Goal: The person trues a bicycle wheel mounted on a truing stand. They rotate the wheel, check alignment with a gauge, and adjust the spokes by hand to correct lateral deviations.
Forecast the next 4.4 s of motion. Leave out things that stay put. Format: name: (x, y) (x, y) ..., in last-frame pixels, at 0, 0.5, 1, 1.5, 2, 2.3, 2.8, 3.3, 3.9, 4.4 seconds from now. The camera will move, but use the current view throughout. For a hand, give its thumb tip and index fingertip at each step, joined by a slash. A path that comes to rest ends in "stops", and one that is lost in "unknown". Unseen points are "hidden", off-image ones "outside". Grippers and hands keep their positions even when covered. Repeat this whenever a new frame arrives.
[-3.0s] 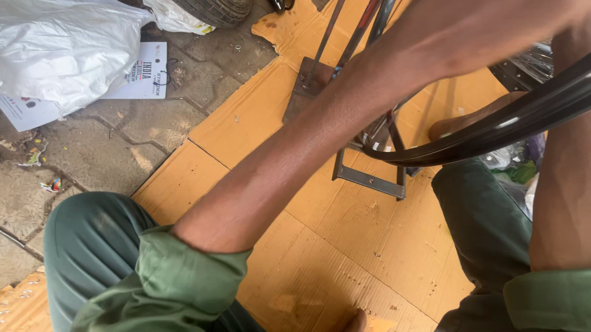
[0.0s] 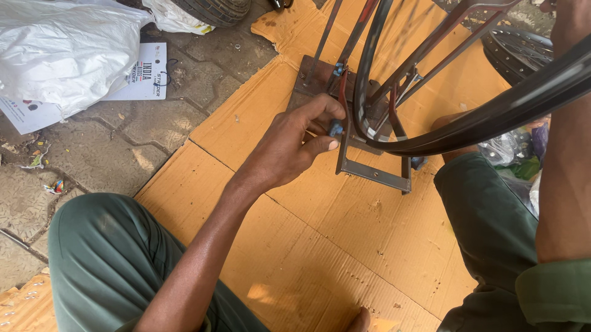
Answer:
black spoked bicycle wheel: hidden (500, 103) (551, 91) (536, 78) (534, 73) (477, 83) (490, 94) (490, 89) (479, 84) (486, 86)
left hand: (339, 144)/(339, 120) (448, 103)/(412, 98) (535, 135)/(458, 117) (513, 131)/(432, 128) (562, 133)/(480, 123) (427, 166)/(404, 149) (561, 139)/(456, 114) (567, 130)/(473, 112) (524, 141)/(451, 130) (567, 123)/(476, 107)

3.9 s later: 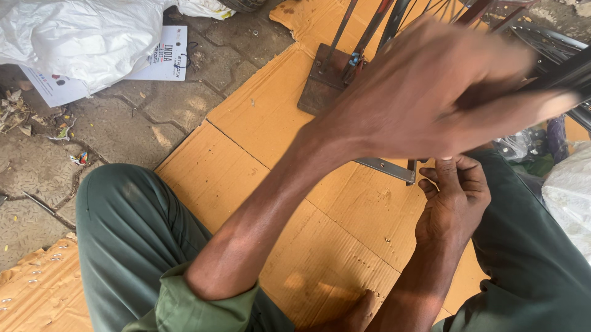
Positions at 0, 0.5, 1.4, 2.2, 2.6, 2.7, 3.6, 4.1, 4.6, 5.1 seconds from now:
black spoked bicycle wheel: (499, 60) (506, 59) (538, 63) (430, 51) (424, 57) (425, 59) outside outside outside outside
left hand: (540, 115)/(467, 109) (585, 92)/(494, 82) (544, 86)/(496, 92) (355, 157)/(363, 118) (361, 154)/(365, 131) (361, 153)/(366, 130) (504, 74)/(524, 20) outside outside outside
right hand: (446, 152)/(445, 159) (447, 152)/(445, 159) (438, 157)/(436, 164) (414, 159)/(460, 142) (407, 156)/(462, 138) (406, 156)/(462, 137) (521, 23)/outside outside outside outside

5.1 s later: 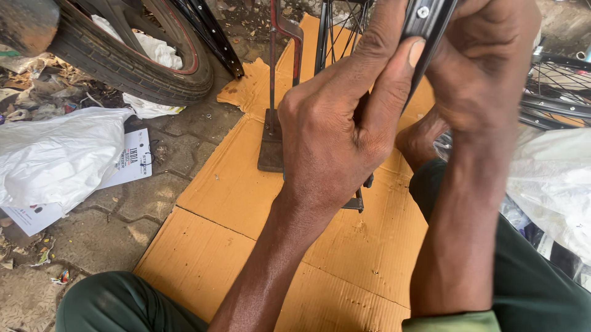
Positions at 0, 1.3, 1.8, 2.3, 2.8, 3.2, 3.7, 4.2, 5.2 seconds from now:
black spoked bicycle wheel: (392, 51) (395, 100) (381, 103) (367, 107) (394, 110) (401, 106) (371, 127) (370, 121) (371, 121)
left hand: (401, 59)/(400, 25) (396, 157)/(357, 136) (458, 128)/(389, 124) (455, 93)/(432, 60) (310, 145)/(322, 148) (298, 144)/(291, 184) (353, 142)/(338, 142) (425, 125)/(380, 139) (431, 135)/(394, 133)
right hand: (415, 41)/(431, 33) (368, 206)/(376, 203) (371, 217)/(378, 213) stops

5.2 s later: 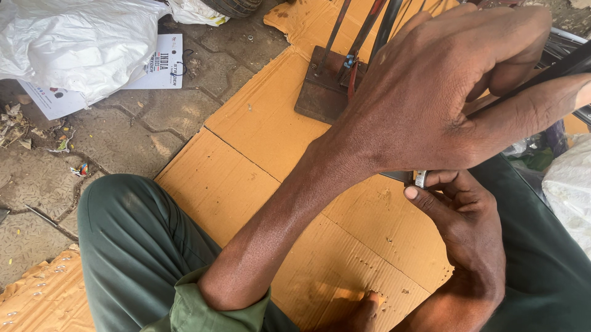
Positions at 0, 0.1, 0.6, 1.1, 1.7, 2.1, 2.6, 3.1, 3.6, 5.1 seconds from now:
black spoked bicycle wheel: (494, 69) (494, 70) (494, 70) (494, 71) (489, 71) (495, 74) (490, 73) (493, 73) (486, 72) (466, 52)
round silver spoke wrench: (420, 177) (420, 178) (420, 178) (420, 177) (420, 177) (420, 177) (421, 176) (421, 176) (420, 176) (464, 139)
left hand: (590, 97)/(509, 92) outside/(524, 81) (572, 97)/(515, 88) (583, 95)/(487, 107) (521, 120)/(496, 114) (526, 129)/(476, 121) (543, 114)/(468, 113) (588, 104)/(510, 91) outside/(577, 34) (393, 147)/(397, 111)
right hand: (411, 189)/(415, 184) (412, 189)/(415, 184) (412, 189)/(416, 183) (411, 189)/(416, 183) (410, 190)/(416, 184) (410, 190)/(418, 185) (410, 188)/(415, 184) (410, 189)/(417, 184) (408, 190)/(416, 184) (437, 152)/(483, 131)

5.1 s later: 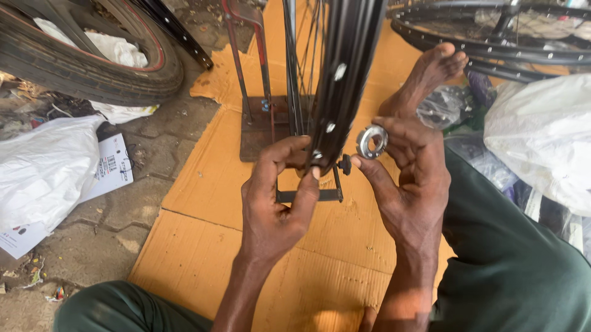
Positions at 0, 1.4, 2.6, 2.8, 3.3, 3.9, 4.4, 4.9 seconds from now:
black spoked bicycle wheel: (334, 74) (352, 20) (340, 22) (344, 23) (346, 34) (347, 36) (343, 35) (348, 39)
round silver spoke wrench: (371, 142) hidden hidden hidden hidden hidden hidden outside
left hand: (313, 171)/(302, 140) (331, 144)/(320, 91) (335, 132)/(324, 78) (343, 120)/(309, 62) (338, 126)/(334, 94) (333, 129)/(336, 102) (340, 119)/(309, 66) (338, 121)/(334, 89)
right hand: (356, 160)/(382, 130) outside outside outside outside outside outside outside

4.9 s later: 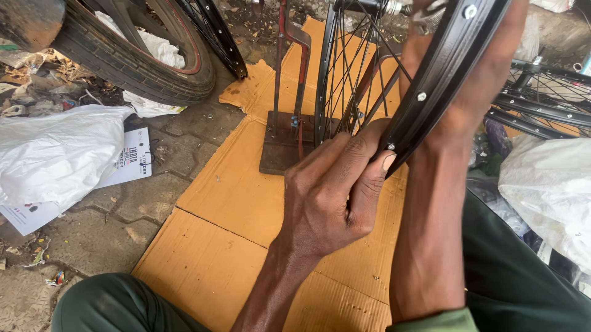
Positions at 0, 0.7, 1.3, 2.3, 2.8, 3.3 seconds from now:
black spoked bicycle wheel: (406, 78) (398, 80) (396, 86) (408, 124) (397, 122) (384, 128)
round silver spoke wrench: (428, 13) hidden hidden hidden (395, 200) (392, 198)
left hand: (383, 151)/(383, 121) (375, 151)/(381, 124) (372, 154)/(376, 135) (443, 159)/(383, 144) (474, 150)/(415, 121) (462, 134)/(409, 126)
right hand: (433, 7)/outside (433, 18)/(472, 13) (396, 61)/(426, 71) (383, 198)/(384, 198) (386, 201)/(384, 194) (388, 203)/(388, 199)

